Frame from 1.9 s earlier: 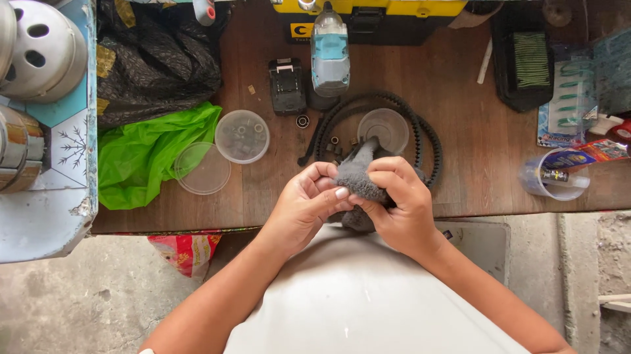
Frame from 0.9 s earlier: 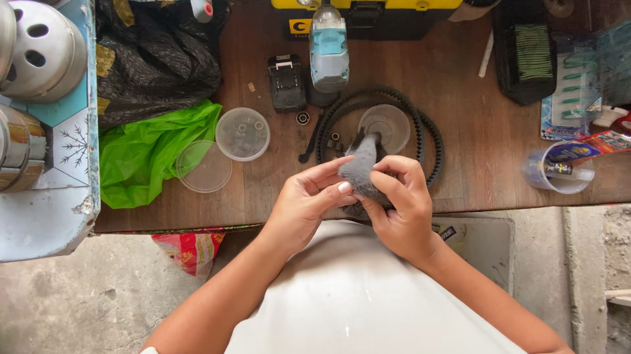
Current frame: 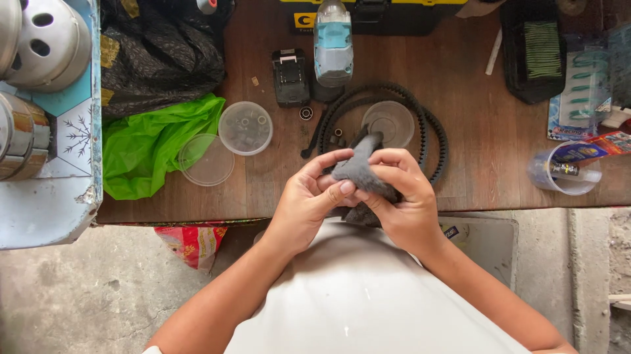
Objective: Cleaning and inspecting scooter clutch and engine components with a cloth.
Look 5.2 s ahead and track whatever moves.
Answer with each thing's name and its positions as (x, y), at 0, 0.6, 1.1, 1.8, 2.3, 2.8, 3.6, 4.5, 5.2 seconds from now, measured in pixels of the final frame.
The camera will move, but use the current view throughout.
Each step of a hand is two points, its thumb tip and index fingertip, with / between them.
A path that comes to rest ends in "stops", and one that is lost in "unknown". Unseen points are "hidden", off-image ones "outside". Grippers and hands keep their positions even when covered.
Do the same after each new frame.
gray cleaning cloth: (363, 175) (367, 176) (595, 156) (470, 168) (464, 168) (411, 150) stops
brass-colored roller weight: hidden hidden (370, 139) (402, 127) stops
brass-colored roller weight: hidden hidden hidden (351, 164) hidden hidden hidden (395, 174) hidden
left hand: (347, 185)/(349, 154) (360, 194)/(359, 149) (379, 141)/(380, 128) (351, 164)/(348, 150) (350, 183)/(345, 176) (370, 164)/(377, 168) (383, 167)/(380, 174) (390, 172)/(388, 161) (398, 174)/(395, 150)
right hand: (357, 193)/(363, 177) (366, 204)/(379, 187) outside (474, 154)/(482, 133) (487, 140)/(480, 143) (381, 173)/(382, 163) (394, 168)/(392, 165) (404, 178)/(401, 166) (408, 177)/(408, 166)

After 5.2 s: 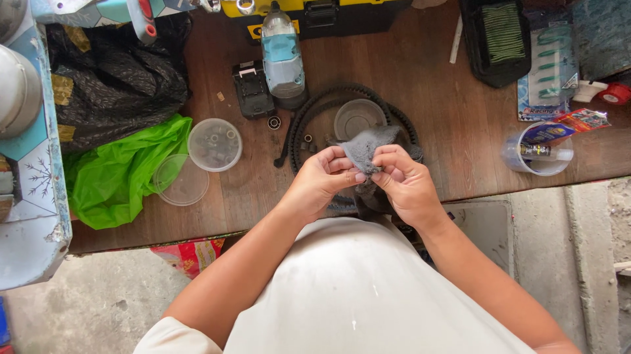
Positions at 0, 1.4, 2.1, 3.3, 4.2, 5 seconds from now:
gray cleaning cloth: (373, 153) (494, 135) (403, 147) (383, 160) (368, 161) (363, 175)
left hand: (360, 177)/(359, 153) (347, 171)/(350, 157) (366, 177)/(369, 152) (374, 169)/(375, 162) (351, 160)/(357, 153) (340, 168)/(347, 166)
right hand: (372, 178)/(371, 167) (535, 128)/(547, 116) (400, 177)/(400, 157) (386, 161)/(386, 166) (365, 170)/(366, 164) (357, 185)/(358, 175)

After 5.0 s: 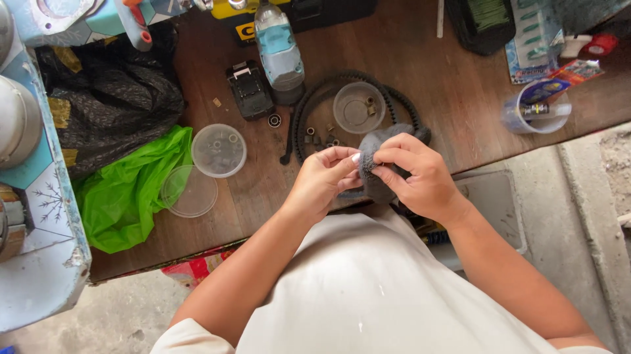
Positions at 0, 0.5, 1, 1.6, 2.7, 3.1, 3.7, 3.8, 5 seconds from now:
gray cleaning cloth: (383, 157) (406, 171) (470, 117) (485, 108) (440, 110) (430, 112) (434, 120) (434, 119) (436, 126)
dark gray roller weight: hidden hidden (392, 145) (395, 106) stops
gray roller weight: hidden hidden hidden (329, 146) (395, 138) (427, 134) (441, 132) (436, 130) (421, 131)
left hand: (356, 155)/(361, 154) (408, 162)/(407, 136) (384, 149)/(386, 133) (335, 144)/(334, 131) (407, 140)/(411, 128) (427, 139)/(423, 119) (436, 141)/(438, 120) (434, 140)/(432, 121) (420, 136)/(418, 123)
right hand: (377, 168)/(378, 158) (417, 146)/(407, 144) (524, 79)/(520, 77) (533, 82)/(537, 79) (425, 136)/(428, 125) (435, 125)/(431, 121) (445, 135)/(442, 124) stops

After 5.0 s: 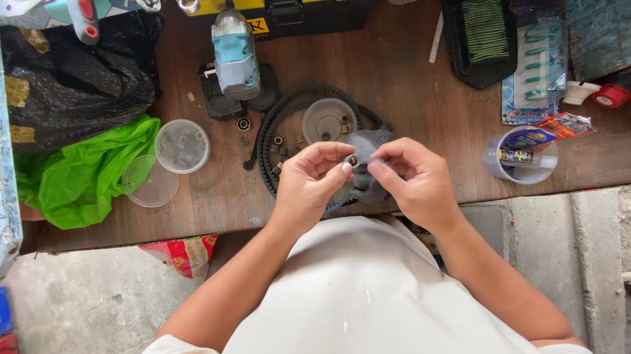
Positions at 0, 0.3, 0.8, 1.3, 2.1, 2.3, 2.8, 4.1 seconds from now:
gray cleaning cloth: (370, 157) (379, 153) (380, 158) (379, 158) (378, 167) (378, 167) (376, 161) (374, 162)
gray roller weight: (352, 161) (356, 165) (364, 173) (363, 175) (364, 173) (365, 173) (361, 177) (358, 176)
left hand: (348, 167)/(352, 152) (355, 173)/(357, 154) (358, 181)/(359, 164) (360, 183)/(361, 166) (348, 167)/(357, 166) (347, 165)/(357, 166) (348, 167)/(356, 167) (344, 161)/(354, 167)
right hand: (378, 167)/(378, 156) (374, 168)/(373, 155) (376, 169)/(379, 161) (376, 172)/(377, 164) (380, 175)/(377, 165) (380, 176)/(378, 166) (375, 176)/(377, 165) (374, 178)/(373, 168)

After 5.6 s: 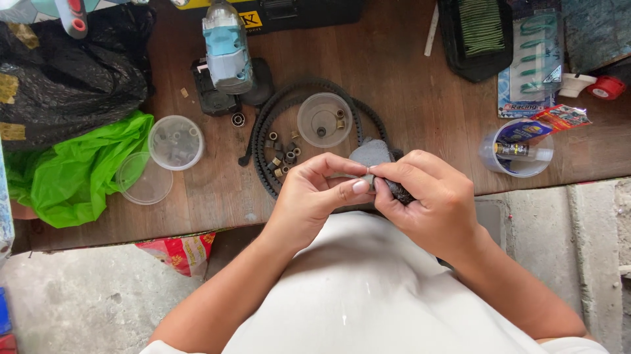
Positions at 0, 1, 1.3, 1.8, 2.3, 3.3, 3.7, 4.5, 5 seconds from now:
gray cleaning cloth: (377, 161) (373, 161) (359, 153) (363, 162) (372, 172) (374, 142) (368, 148) (363, 148) (361, 162)
gray roller weight: (367, 181) (362, 180) hidden hidden hidden (337, 106) stops
blue-gray roller weight: hidden hidden hidden hidden hidden hidden (352, 159) (354, 168) (355, 173)
left hand: (358, 183)/(360, 171) (354, 181)/(355, 169) (340, 172)/(347, 163) (344, 177)/(356, 172) (340, 152)/(339, 141) (350, 163)/(353, 147) (351, 170)/(348, 157) (358, 182)/(353, 156) (353, 184)/(350, 164)
right hand: (379, 178)/(378, 167) (374, 175)/(375, 166) (351, 183)/(348, 165) (353, 185)/(349, 171) (396, 147)/(392, 136) (370, 166)/(371, 153) (363, 169)/(366, 157) (370, 173)/(364, 165) (375, 173)/(368, 170)

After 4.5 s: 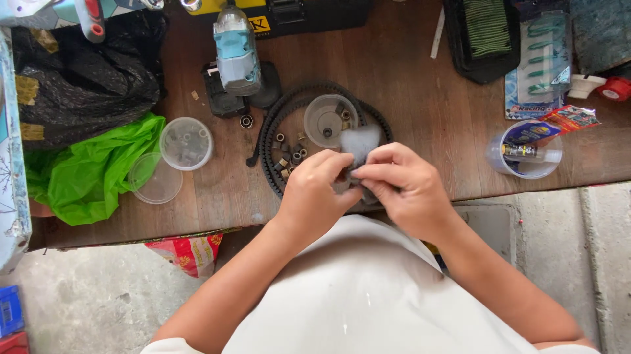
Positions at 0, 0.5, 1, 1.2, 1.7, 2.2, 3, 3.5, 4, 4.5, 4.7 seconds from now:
gray cleaning cloth: (361, 152) (360, 166) (367, 164) (367, 156) (361, 171) (361, 185) (410, 138) (414, 132) (471, 102) (416, 124) (416, 126)
blue-gray roller weight: (350, 171) (350, 177) (352, 179) (350, 182) (352, 186) (341, 165) (314, 111) stops
left hand: (357, 185)/(351, 160) (351, 187)/(348, 168) (356, 187)/(353, 161) (348, 188)/(351, 165) (355, 190)/(344, 179) (348, 170)/(343, 156) (287, 170)/(276, 156) (284, 176)/(276, 165) (287, 167)/(280, 156) (288, 170)/(281, 158) (289, 172)/(282, 160)
right hand: (368, 177)/(362, 169) (373, 177)/(367, 174) (388, 176)/(380, 170) (375, 181)/(370, 177) (372, 188)/(365, 182) (379, 177)/(375, 170) (431, 133)/(435, 117) (408, 155)/(415, 144) (530, 108)/(536, 88) (428, 151)/(423, 144) (411, 162)/(404, 155)

